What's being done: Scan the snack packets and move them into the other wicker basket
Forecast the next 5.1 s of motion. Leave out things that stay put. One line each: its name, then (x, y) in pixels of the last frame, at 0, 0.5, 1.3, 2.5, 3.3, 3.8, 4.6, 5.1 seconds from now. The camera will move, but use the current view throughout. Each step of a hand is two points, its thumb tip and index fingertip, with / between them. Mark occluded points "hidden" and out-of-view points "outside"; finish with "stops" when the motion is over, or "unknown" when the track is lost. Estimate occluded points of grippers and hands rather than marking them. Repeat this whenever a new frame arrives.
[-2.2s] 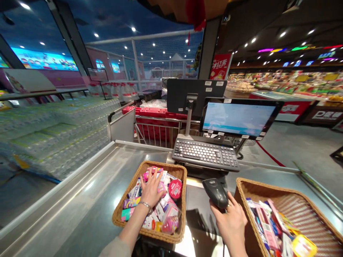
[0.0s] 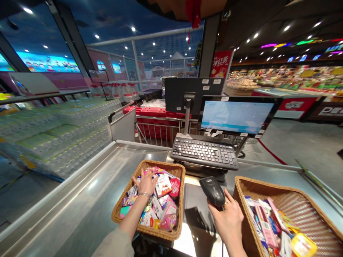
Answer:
black handheld barcode scanner: (212, 191) (211, 191) (213, 191) (219, 192) (219, 194) (220, 194) (218, 191) (221, 191)
white and red chocolate box: (163, 185) (165, 185) (160, 173) (167, 176) (165, 184) (166, 189) (168, 186) (162, 185)
left hand: (157, 176)/(157, 174) (164, 201)/(165, 181) (159, 176)/(160, 175) (163, 171)/(163, 171) (163, 172)/(162, 178) (167, 182)/(155, 171) (171, 196)/(161, 177) (164, 197)/(153, 180)
right hand: (209, 200)/(212, 197) (209, 201)/(211, 198) (211, 201)/(213, 198) (216, 203)/(219, 198) (216, 204)/(220, 199) (217, 204)/(221, 199) (217, 200)/(219, 197) (219, 201)/(221, 197)

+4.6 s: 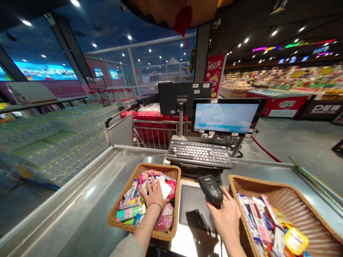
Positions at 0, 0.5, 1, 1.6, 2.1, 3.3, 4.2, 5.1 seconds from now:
black handheld barcode scanner: (211, 189) (213, 189) (216, 191) (218, 199) (221, 204) (244, 210) (312, 239) (262, 210)
white and red chocolate box: (164, 188) (158, 187) (173, 179) (190, 179) (195, 179) (205, 179) (233, 192) (272, 213)
left hand: (168, 198)/(158, 180) (160, 199)/(150, 182) (170, 187)/(172, 168) (184, 183)/(192, 167) (189, 184)/(198, 167) (202, 185)/(211, 167) (232, 196)/(247, 180) (210, 191)/(206, 170)
right hand: (209, 198)/(212, 195) (211, 199)/(214, 195) (218, 203)/(218, 193) (226, 213)/(221, 202) (228, 216)/(223, 203) (248, 221)/(249, 207) (303, 244)/(314, 241) (255, 218)/(263, 212)

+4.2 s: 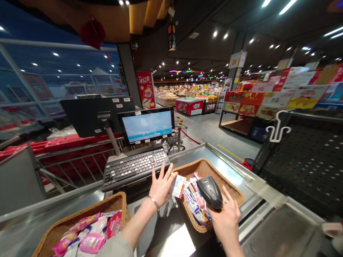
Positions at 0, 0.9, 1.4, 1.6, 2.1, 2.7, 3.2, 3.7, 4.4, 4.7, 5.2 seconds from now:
black handheld barcode scanner: (210, 192) (187, 191) (158, 201) (151, 203) (145, 205) (146, 205) (148, 205) (149, 211) (150, 214) stops
white and red chocolate box: (178, 186) (200, 185) stops
flat pink candy pack: (92, 243) (92, 243) (92, 243) (92, 243) (92, 243) (86, 253) (88, 240) (107, 217) (122, 205) (123, 204) (125, 202)
left hand: (172, 193)/(177, 173) (154, 201)/(145, 182) (116, 237)/(100, 219) (98, 253)/(90, 228) (94, 246)/(90, 227) (92, 251)/(88, 251) (89, 245)/(85, 247) (106, 222)/(105, 222) (120, 210)/(119, 212) stops
right hand: (207, 199)/(211, 192) (184, 201)/(189, 192) (156, 214)/(159, 205) (149, 216)/(153, 207) (144, 217)/(148, 209) (144, 217)/(149, 209) (147, 218)/(151, 209) (152, 221)/(151, 212) (158, 224)/(152, 216) stops

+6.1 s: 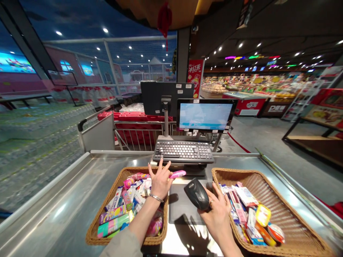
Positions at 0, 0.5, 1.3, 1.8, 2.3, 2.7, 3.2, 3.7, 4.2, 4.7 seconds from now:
black handheld barcode scanner: (197, 194) (205, 195) (238, 200) (272, 211) (295, 223) (276, 210) (241, 194) (209, 187) (198, 190) (199, 192)
flat pink candy pack: (177, 174) (184, 174) (204, 176) (217, 185) (226, 186) stops
left hand: (173, 176)/(171, 178) (179, 176)/(179, 177) (201, 176)/(200, 177) (216, 181)/(217, 181) (223, 183)/(228, 173) (216, 183)/(217, 170) (191, 181)/(191, 168) (164, 187)/(162, 173) (154, 196)/(150, 180) (157, 191)/(159, 179)
right hand: (204, 207)/(198, 196) (211, 208)/(207, 195) (235, 207)/(239, 199) (264, 214)/(271, 214) (284, 223)/(291, 226) (268, 211)/(275, 213) (234, 197)/(240, 196) (203, 194)/(207, 193) (193, 197)/(198, 195) (193, 198)/(199, 196)

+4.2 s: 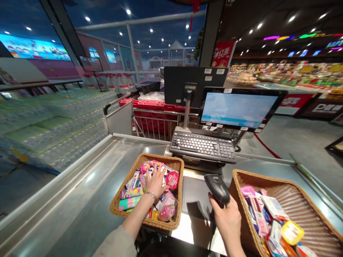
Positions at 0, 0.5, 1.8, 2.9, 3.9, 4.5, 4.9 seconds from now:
black handheld barcode scanner: (217, 188) (217, 190) (219, 190) (218, 193) (219, 198) (230, 197) (259, 202)
round red-lidded snack cup: (172, 179) (173, 179) (172, 175) (193, 167) (201, 168) (209, 167) (225, 170)
left hand: (168, 184)/(165, 168) (171, 180)/(173, 169) (173, 186)/(171, 165) (194, 174)/(192, 156) (202, 176)/(202, 157) (211, 176)/(211, 155) (229, 179)/(232, 158)
right hand: (212, 195)/(216, 194) (211, 196)/(217, 195) (213, 197)/(217, 196) (220, 205)/(220, 198) (227, 213)/(223, 201) (234, 211)/(233, 199) (256, 210)/(261, 202)

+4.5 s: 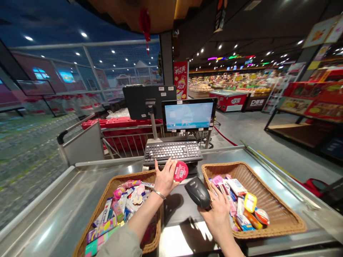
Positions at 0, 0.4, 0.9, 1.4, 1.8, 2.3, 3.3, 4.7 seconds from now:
black handheld barcode scanner: (198, 193) (217, 188) (238, 186) (261, 191) (257, 190) (224, 183) (189, 186) (181, 186)
round red-lidded snack cup: (181, 171) (193, 170) (208, 173) (220, 177) (216, 180) stops
left hand: (181, 179)/(177, 160) (195, 177)/(193, 158) (212, 179)/(211, 160) (221, 183)/(222, 165) (213, 177)/(212, 162) (188, 182)/(184, 167) (136, 199)/(138, 185) (137, 201)/(135, 194)
right hand: (202, 204)/(200, 194) (215, 196)/(219, 188) (235, 193)/(239, 188) (255, 194)/(257, 199) (251, 194)/(253, 199) (219, 189)/(223, 190) (185, 193)/(190, 194) (176, 192)/(181, 194)

